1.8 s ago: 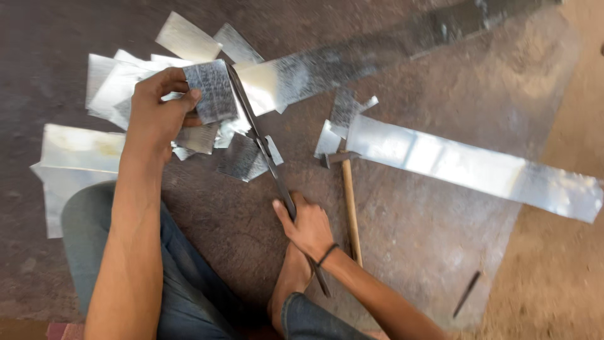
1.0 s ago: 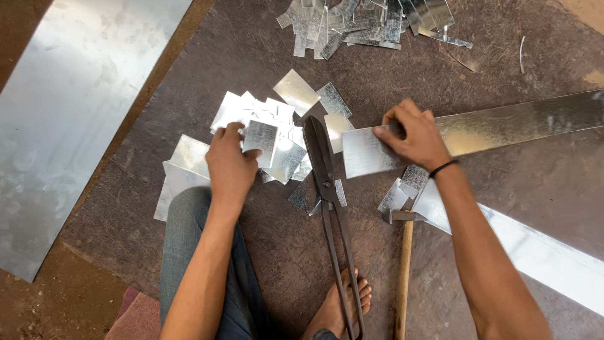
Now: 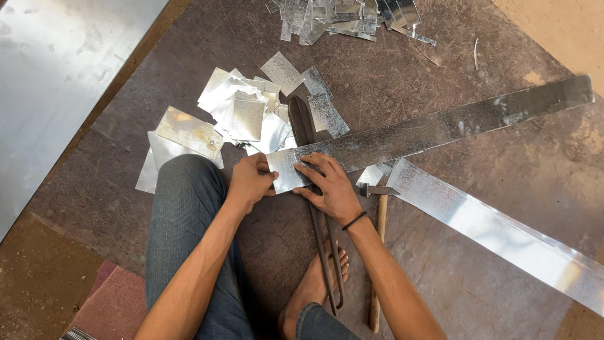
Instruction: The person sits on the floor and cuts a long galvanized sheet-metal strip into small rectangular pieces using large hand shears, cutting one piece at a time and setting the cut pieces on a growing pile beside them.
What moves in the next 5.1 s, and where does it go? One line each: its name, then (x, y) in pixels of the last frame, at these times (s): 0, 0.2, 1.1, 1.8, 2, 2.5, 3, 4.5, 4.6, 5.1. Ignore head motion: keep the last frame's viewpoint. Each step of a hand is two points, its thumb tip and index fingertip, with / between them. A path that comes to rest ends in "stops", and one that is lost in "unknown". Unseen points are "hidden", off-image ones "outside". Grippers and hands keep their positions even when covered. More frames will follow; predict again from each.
large iron hand shears: (316, 194) (316, 194) (327, 203) (329, 194) (329, 192) (329, 190) (331, 193) (315, 186) stops
long galvanized metal strip: (434, 129) (437, 130) (432, 85) (432, 95) (431, 96) (427, 96) (419, 97) (445, 101) (445, 104) (414, 119)
small stack of metal rectangles: (284, 170) (283, 162) (298, 97) (306, 110) (305, 110) (306, 109) (305, 109) (248, 111) (251, 108) (277, 157)
left hand: (275, 174)/(275, 164) (276, 162)/(276, 151) (290, 97)/(289, 89) (298, 111)/(301, 100) (297, 112)/(299, 99) (297, 111)/(298, 103) (296, 110)/(297, 100) (240, 116)/(237, 104) (243, 116)/(241, 106) (268, 158)/(268, 150)
right hand: (295, 193)/(296, 165) (298, 196)/(307, 172) (335, 256)/(331, 223) (329, 221)/(325, 221) (332, 218)/(321, 228) (333, 215)/(320, 219) (332, 216)/(319, 222) (348, 135)/(356, 89) (351, 138)/(357, 98) (301, 164)/(309, 130)

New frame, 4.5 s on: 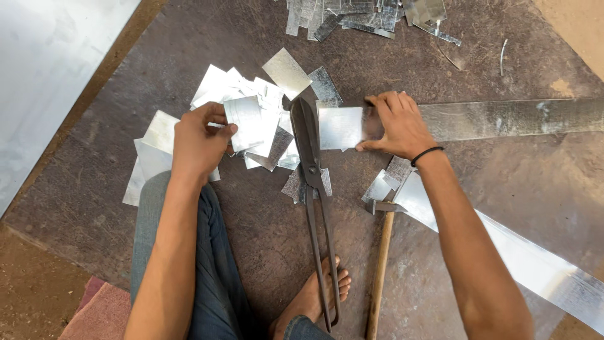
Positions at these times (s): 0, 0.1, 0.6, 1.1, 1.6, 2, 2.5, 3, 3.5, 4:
large iron hand shears: (315, 198) (315, 198) (315, 198) (315, 198) (320, 212) (330, 218) (331, 207) (328, 210) (316, 213) (316, 213)
long galvanized metal strip: (467, 120) (467, 122) (435, 144) (437, 148) (439, 117) (441, 112) (445, 126) (431, 128) (454, 123) (467, 121)
small stack of metal rectangles: (244, 123) (248, 122) (276, 173) (290, 176) (298, 98) (299, 106) (305, 131) (300, 131) (250, 134) (258, 121)
left hand: (236, 129)/(232, 114) (238, 131)/(237, 118) (266, 174)/(266, 164) (281, 177)/(283, 168) (282, 100)/(283, 81) (287, 105)/(286, 90) (296, 131)/(298, 119) (291, 132)/(289, 128) (237, 131)/(235, 115) (243, 124)/(240, 112)
right hand: (355, 150)/(367, 98) (359, 153)/(367, 107) (303, 185)/(314, 147) (299, 199)/(303, 175) (321, 260)/(326, 241) (336, 288)/(332, 247) (332, 268)/(330, 236) (320, 241)/(320, 250) (340, 190)/(350, 175) (356, 164)/(360, 111)

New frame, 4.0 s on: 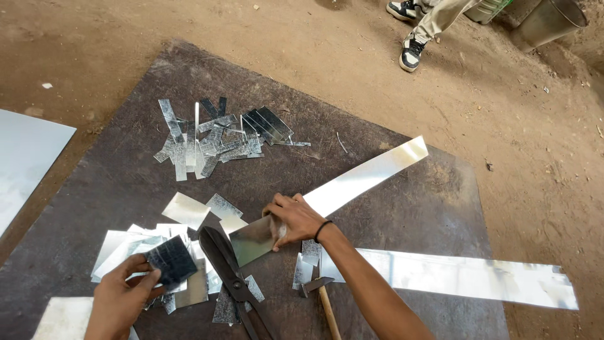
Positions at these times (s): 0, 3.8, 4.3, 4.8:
long galvanized metal strip: (335, 193) (312, 223) (307, 228) (302, 232)
small stack of metal rectangles: (172, 262) (205, 299) (208, 292) (210, 287)
left hand: (155, 271)/(150, 261) (195, 310)/(194, 299) unknown
right hand: (276, 260)/(262, 215) (217, 327)/(220, 307) unknown

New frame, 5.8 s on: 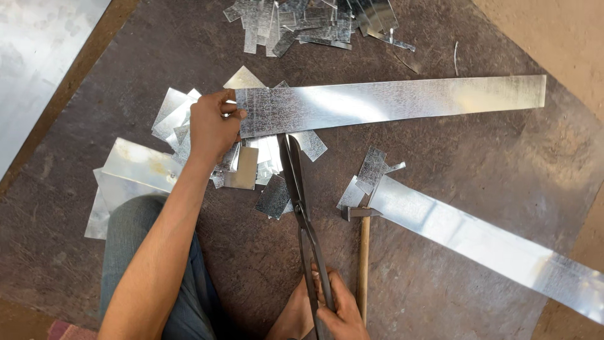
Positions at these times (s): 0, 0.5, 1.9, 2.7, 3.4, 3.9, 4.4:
large iron hand shears: (305, 227) (305, 217) (291, 217) (291, 217) (291, 217) (291, 217) (310, 230)
long galvanized metal strip: (396, 101) (397, 119) (411, 120) (370, 160) (378, 161) (379, 155) (384, 105)
small stack of metal rectangles: (254, 112) (269, 134) (207, 146) (243, 209) (253, 205) (251, 188) (255, 100)
left hand: (243, 114)/(238, 96) (261, 135)/(258, 129) (195, 145)/(190, 128) (230, 213)/(229, 201) (244, 211)/(247, 202) (240, 195)/(241, 181) (242, 107)/(243, 89)
right hand: (321, 306)/(313, 270) (315, 279)/(311, 243) (311, 161)/(319, 107) (260, 225)/(262, 197) (264, 231)/(265, 200) (277, 249)/(292, 226) (325, 305)/(318, 272)

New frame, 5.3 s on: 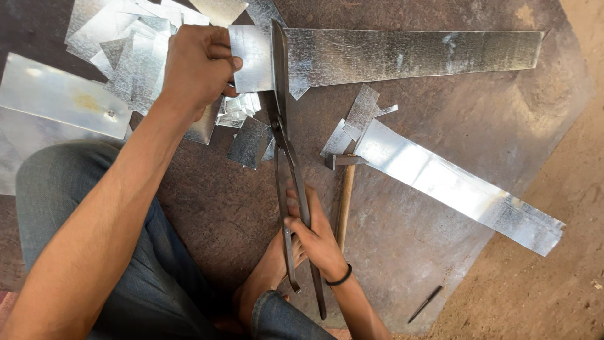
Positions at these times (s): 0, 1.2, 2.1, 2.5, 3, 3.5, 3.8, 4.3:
large iron hand shears: (286, 156) (270, 152) (270, 152) (270, 152) (274, 154) (300, 158) stops
long galvanized metal strip: (392, 54) (411, 57) (390, 100) (387, 100) (400, 90) stops
small stack of metal rectangles: (251, 59) (165, 69) (177, 77) (183, 71) (176, 80) (176, 80) (176, 80) hidden
loose galvanized metal rectangles: (249, 144) (249, 144) (249, 144) (249, 144) (242, 136) (260, 132) (261, 133) (167, 67)
left hand: (236, 61)/(239, 45) (160, 77)/(134, 50) (175, 85)/(119, 32) (179, 89)/(121, 20) (252, 162)/(222, 155) (265, 172)/(241, 138) (264, 174)/(243, 143) (195, 134)/(137, 103)
right hand: (290, 221)/(291, 188) (300, 98)/(315, 16) (245, 174)/(253, 126) (246, 161)/(259, 107) (263, 180)/(291, 153) (291, 182)/(318, 162) stops

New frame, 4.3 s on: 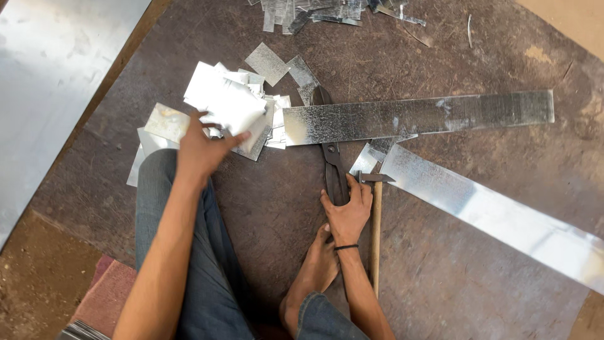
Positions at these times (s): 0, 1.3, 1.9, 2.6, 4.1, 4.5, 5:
large iron hand shears: (336, 187) (319, 196) (319, 199) (319, 199) (322, 183) stops
long galvanized metal strip: (422, 116) (422, 116) (416, 115) (398, 126) (394, 88) (395, 92) (395, 95)
small shiny metal rectangle: hidden (220, 89) (247, 111) (279, 163) (287, 106) (295, 110) (295, 112)
left hand: (248, 141)/(216, 122) (208, 55)/(176, 31) (234, 114)/(221, 98) (273, 166)/(272, 155) (277, 103)/(276, 93) (285, 105)/(284, 95) (285, 108)/(287, 103)
right hand: (324, 192)/(348, 176) (305, 214)/(328, 199) (342, 139)/(339, 145) (289, 180)/(288, 158) (319, 209)/(321, 196) (321, 204)/(322, 190) (315, 185)/(314, 200)

